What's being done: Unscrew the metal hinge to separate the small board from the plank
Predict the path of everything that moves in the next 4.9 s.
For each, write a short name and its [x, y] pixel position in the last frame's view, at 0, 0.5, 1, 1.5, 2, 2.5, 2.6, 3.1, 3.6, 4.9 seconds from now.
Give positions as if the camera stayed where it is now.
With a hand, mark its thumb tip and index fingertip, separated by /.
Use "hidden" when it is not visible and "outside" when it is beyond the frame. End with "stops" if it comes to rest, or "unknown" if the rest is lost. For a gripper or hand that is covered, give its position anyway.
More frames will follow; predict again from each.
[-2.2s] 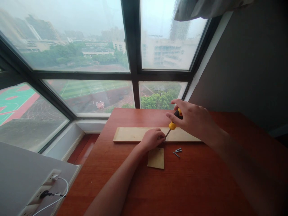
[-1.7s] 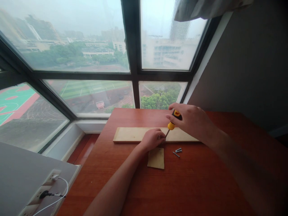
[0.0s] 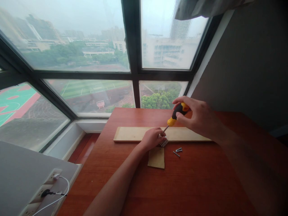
yellow and black screwdriver: [172, 121] [186, 125] [188, 128] [187, 128] [185, 134] [192, 138] [197, 136] [194, 137] [192, 146] [189, 147]
metal hinge: [164, 143] [163, 140] [163, 141] [163, 141] [163, 140] [163, 140] [162, 140] [160, 138] [160, 138] [163, 139]
left hand: [165, 139]/[165, 138] [164, 137]/[164, 137] [164, 138]/[165, 138] [163, 137]/[163, 137] [162, 137]/[163, 138] [161, 138]/[162, 138] [164, 141]/[166, 141] [176, 152]/[176, 151] [173, 150]/[174, 150] [161, 142]/[162, 142]
right hand: [179, 113]/[174, 104] [196, 117]/[194, 110] [197, 121]/[197, 117] [197, 121]/[196, 119] [195, 127]/[194, 127] [204, 129]/[203, 129] [209, 129]/[209, 129] [205, 140]/[203, 138] [200, 150]/[193, 144] [189, 150]/[187, 148]

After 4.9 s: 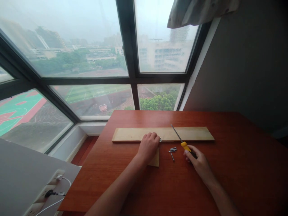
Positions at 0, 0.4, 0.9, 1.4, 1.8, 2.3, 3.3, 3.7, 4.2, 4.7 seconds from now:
yellow and black screwdriver: [185, 146] [185, 146] [185, 147] [185, 147] [185, 147] [185, 147] [185, 147] [185, 147] [185, 146] [159, 135]
long wooden plank: [162, 134] [162, 134] [162, 134] [163, 133] [135, 128] [122, 130] stops
small square wooden board: [154, 160] [154, 160] [154, 160] [154, 160] [154, 160] [154, 160] [154, 160] [117, 154] [108, 151] [111, 151]
metal hinge: [160, 140] [166, 148] [163, 147] stops
left hand: [157, 142]/[159, 142] [165, 151]/[165, 152] [141, 149]/[142, 147] [161, 140]/[161, 132] [138, 130]/[138, 124] [130, 132]/[129, 126] [172, 149]/[171, 148] [143, 141]/[143, 143] [136, 137]/[136, 140] [150, 149]/[149, 150]
right hand: [185, 150]/[184, 148] [185, 150]/[184, 148] [185, 151]/[184, 148] [185, 150]/[184, 148] [185, 151]/[184, 149] [185, 150]/[184, 149] [185, 150]/[183, 148] [185, 151]/[183, 149] [185, 151]/[184, 149] [162, 141]/[160, 136]

